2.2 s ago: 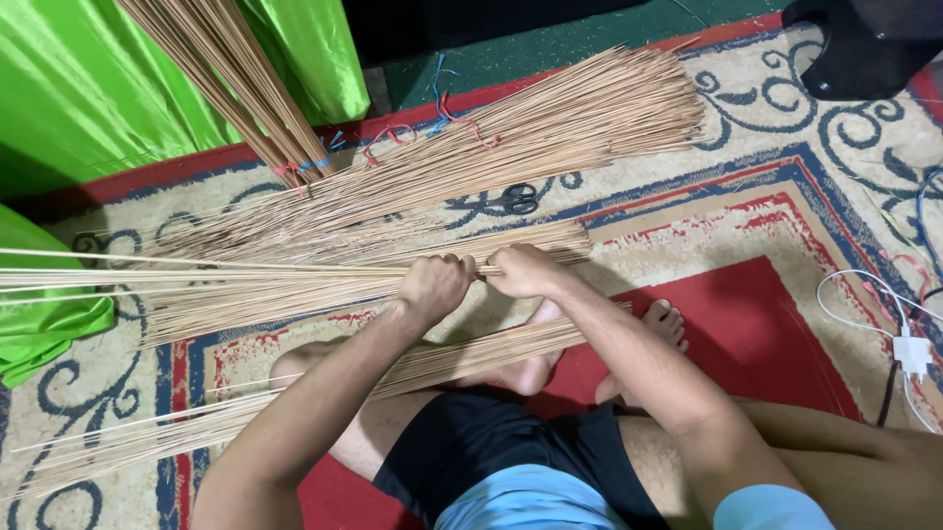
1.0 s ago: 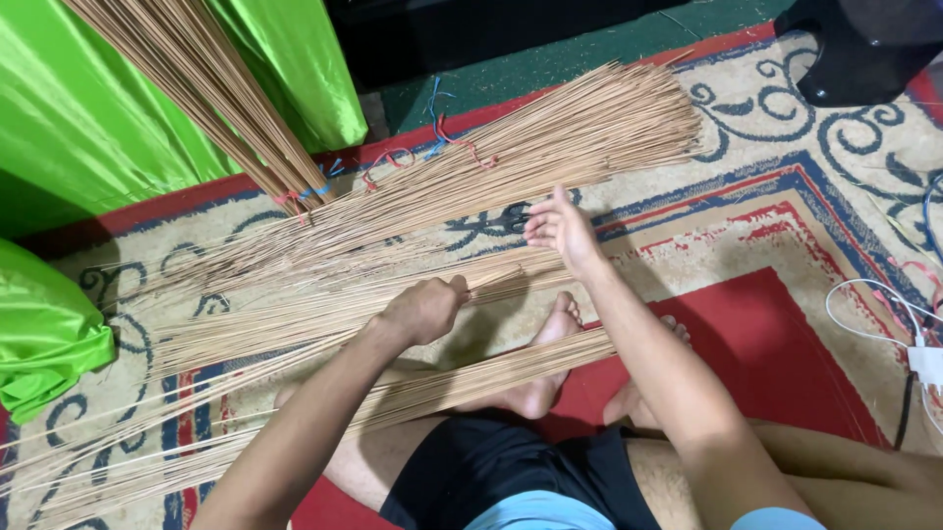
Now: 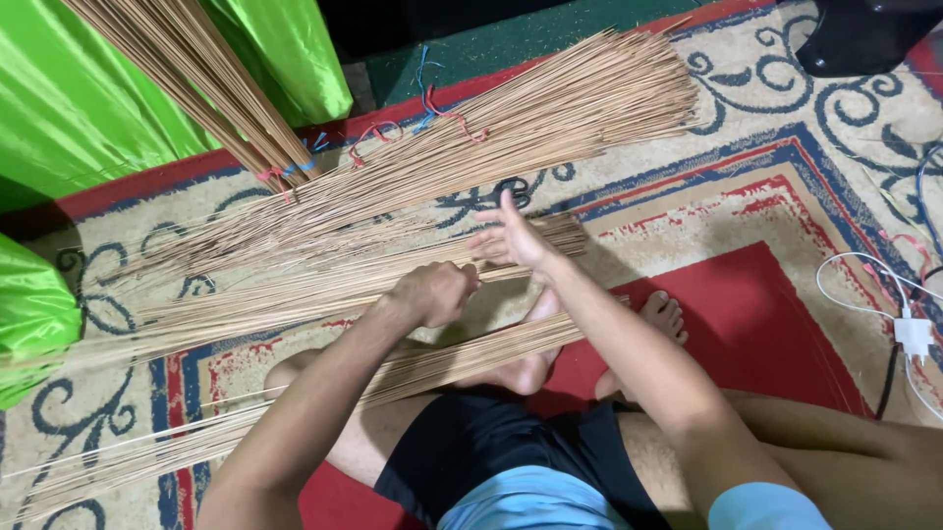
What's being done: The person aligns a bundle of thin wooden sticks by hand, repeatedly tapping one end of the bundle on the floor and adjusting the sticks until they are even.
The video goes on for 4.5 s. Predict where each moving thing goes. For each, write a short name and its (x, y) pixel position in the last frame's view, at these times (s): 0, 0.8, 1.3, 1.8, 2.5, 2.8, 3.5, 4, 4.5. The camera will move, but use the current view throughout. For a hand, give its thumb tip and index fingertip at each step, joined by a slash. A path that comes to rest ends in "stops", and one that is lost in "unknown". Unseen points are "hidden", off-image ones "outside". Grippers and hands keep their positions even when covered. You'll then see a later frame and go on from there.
small bundle of thin wooden sticks: (273, 314) (260, 345) (269, 348) (261, 359) (262, 342) (262, 366) (329, 395) (337, 396) (355, 390)
single thin wooden stick: hidden hidden hidden hidden (285, 305) (278, 352) hidden hidden hidden
left hand: (468, 295)/(463, 297) (435, 295)/(425, 299) (448, 298)/(439, 302) (441, 292)/(428, 296) (428, 251)/(417, 254) (426, 255)/(418, 267) (453, 293)/(451, 315) (449, 296)/(447, 313) (446, 283)/(444, 302)
right hand: (511, 186)/(476, 217) (541, 267)/(537, 257) (542, 263)/(541, 265) (537, 260)/(537, 264) (543, 240)/(539, 246) (503, 261)/(496, 266) (474, 293)/(471, 293) (479, 294)/(471, 294) (494, 249)/(491, 235)

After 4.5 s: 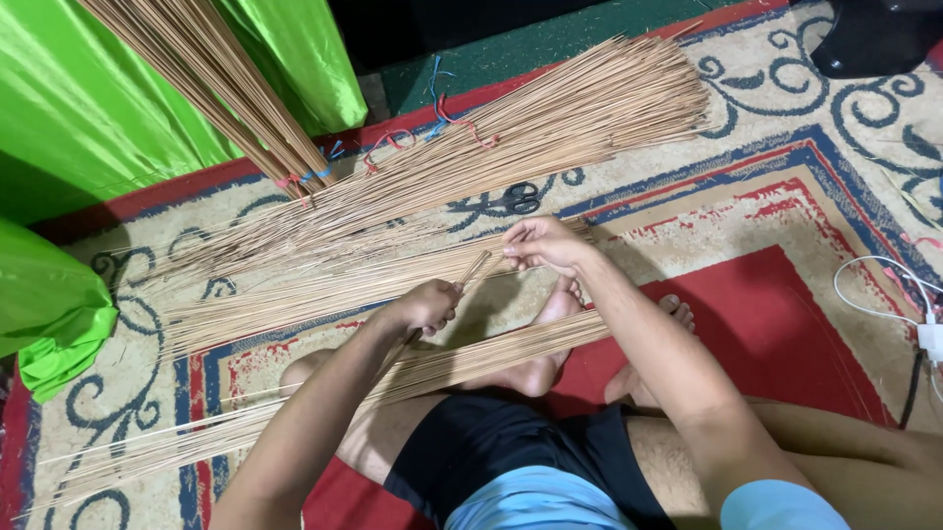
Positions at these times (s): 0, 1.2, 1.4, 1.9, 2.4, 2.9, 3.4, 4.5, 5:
small bundle of thin wooden sticks: (368, 390) (390, 389) (392, 388) (387, 389) (266, 351) (277, 323) (272, 328) (277, 314) (281, 300)
left hand: (458, 287)/(455, 305) (459, 275)/(465, 297) (461, 278)/(468, 300) (465, 277)/(465, 291) (461, 283)/(446, 284) (490, 292)/(474, 289) (480, 286)/(466, 287) (473, 293)/(457, 290) (488, 297)/(465, 294)
right hand: (505, 253)/(502, 240) (489, 239)/(494, 229) (488, 241)/(493, 233) (488, 240)/(492, 231) (567, 175)/(530, 189) (551, 185)/(513, 203) (575, 177)/(539, 189) (522, 199)/(497, 210) (502, 299)/(496, 301)

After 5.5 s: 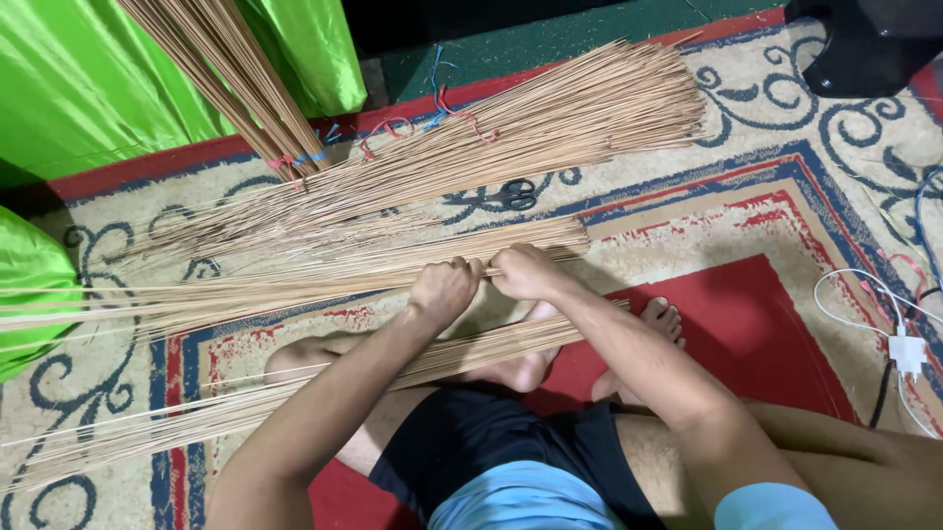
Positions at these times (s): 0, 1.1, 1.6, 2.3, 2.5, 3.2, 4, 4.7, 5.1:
small bundle of thin wooden sticks: (265, 291) (261, 327) (272, 318) (275, 320) (275, 323) (266, 318) (251, 313) (300, 393) (334, 393)
left hand: (464, 280)/(465, 278) (461, 268)/(448, 273) (466, 289)/(454, 292) (444, 281)/(430, 285) (446, 283)/(431, 289) (441, 277)/(427, 281) (431, 238)/(421, 244) (463, 288)/(457, 304) (447, 279)/(445, 297)
right hand: (497, 281)/(500, 280) (505, 227)/(497, 214) (559, 183)/(506, 203) (548, 263)/(552, 250) (544, 257)/(542, 240) (548, 254)/(549, 257) (525, 255)/(520, 255) (485, 287)/(485, 286) (505, 242)/(501, 230)

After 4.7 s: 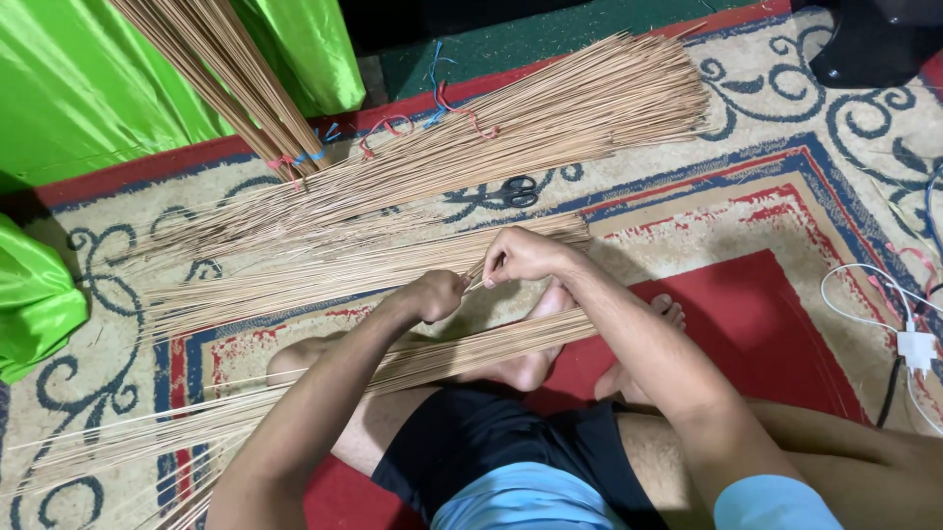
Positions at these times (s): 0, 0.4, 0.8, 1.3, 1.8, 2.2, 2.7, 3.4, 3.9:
small bundle of thin wooden sticks: (302, 395) (336, 395) (357, 381) (374, 383) (375, 384) (289, 386) (263, 332) (267, 292) (266, 312)
left hand: (465, 287)/(459, 303) (448, 278)/(446, 297) (447, 269)/(447, 290) (454, 270)/(455, 290) (455, 260)/(457, 281) (458, 268)/(437, 287) (472, 282)/(450, 287) (471, 286)/(454, 284) (481, 280)/(459, 278)
right hand: (487, 286)/(487, 285) (507, 240)/(503, 228) (486, 229)/(494, 205) (474, 243)/(481, 214) (471, 242)/(478, 214) (534, 183)/(501, 194) (575, 165)/(512, 181) (491, 301)/(476, 258) (493, 266)/(479, 245)

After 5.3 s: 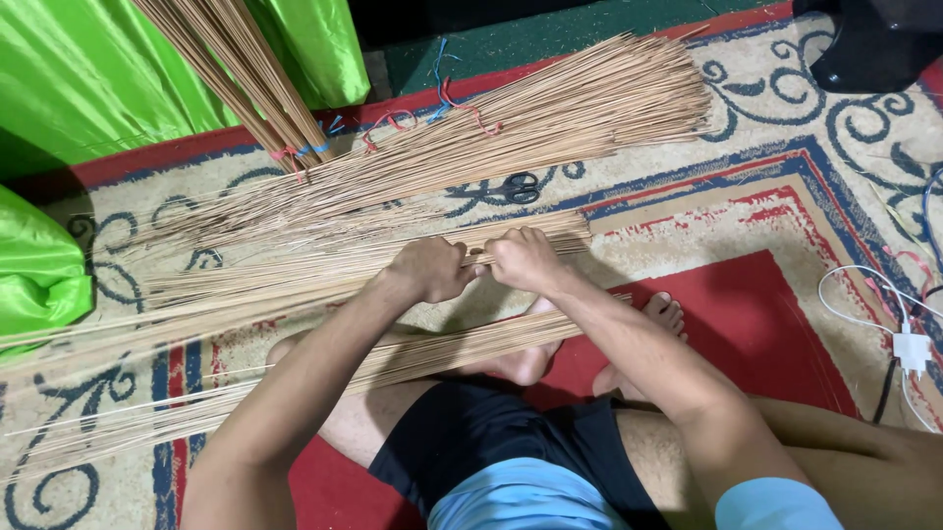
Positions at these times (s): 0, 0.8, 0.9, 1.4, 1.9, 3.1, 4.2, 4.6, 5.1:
left hand: (479, 271)/(455, 265) (475, 277)/(468, 276) (464, 274)/(453, 273) (458, 279)/(449, 280) (471, 282)/(457, 284) (442, 268)/(426, 270) stops
right hand: (493, 264)/(498, 264) (526, 186)/(477, 221) (546, 173)/(497, 195) (561, 163)/(498, 187) (522, 183)/(466, 221) (550, 251)/(546, 246) (546, 252)/(547, 251) stops

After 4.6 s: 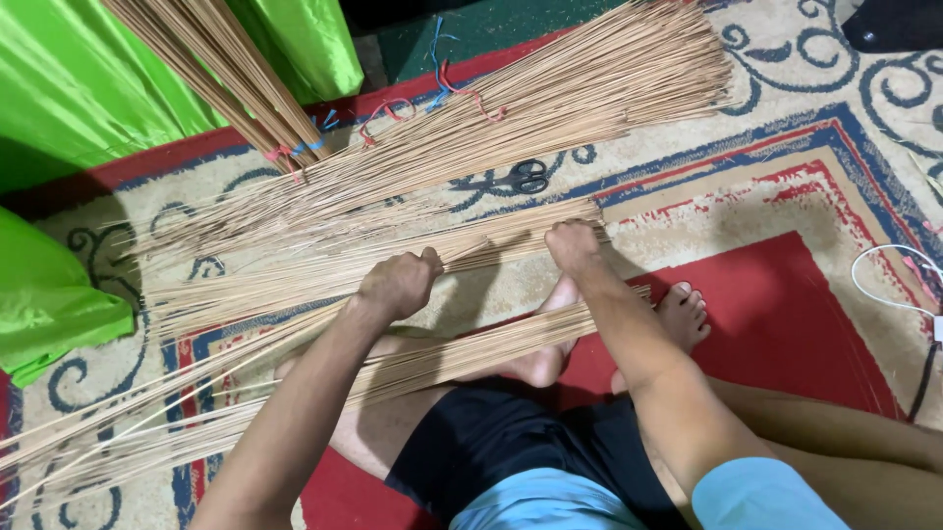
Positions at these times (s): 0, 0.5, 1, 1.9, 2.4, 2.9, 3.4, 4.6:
small bundle of thin wooden sticks: (265, 346) (258, 337) (246, 333) (259, 382) (277, 404) (361, 402) (368, 391) (380, 377)
single thin wooden stick: hidden hidden (301, 310) (307, 385) (324, 409) hidden hidden hidden
left hand: (440, 274)/(424, 277) (440, 270)/(423, 273) (426, 249)/(417, 244) (414, 265)/(407, 264) (442, 271)/(432, 282) (464, 298)/(464, 305) (457, 280)/(460, 299) (458, 269)/(462, 282)
right hand: (560, 249)/(560, 251) (557, 252)/(558, 248) (548, 241)/(545, 243) (498, 274)/(496, 274) (491, 286)/(489, 284) (488, 291)/(484, 290) (512, 236)/(508, 218) (490, 226)/(497, 217)

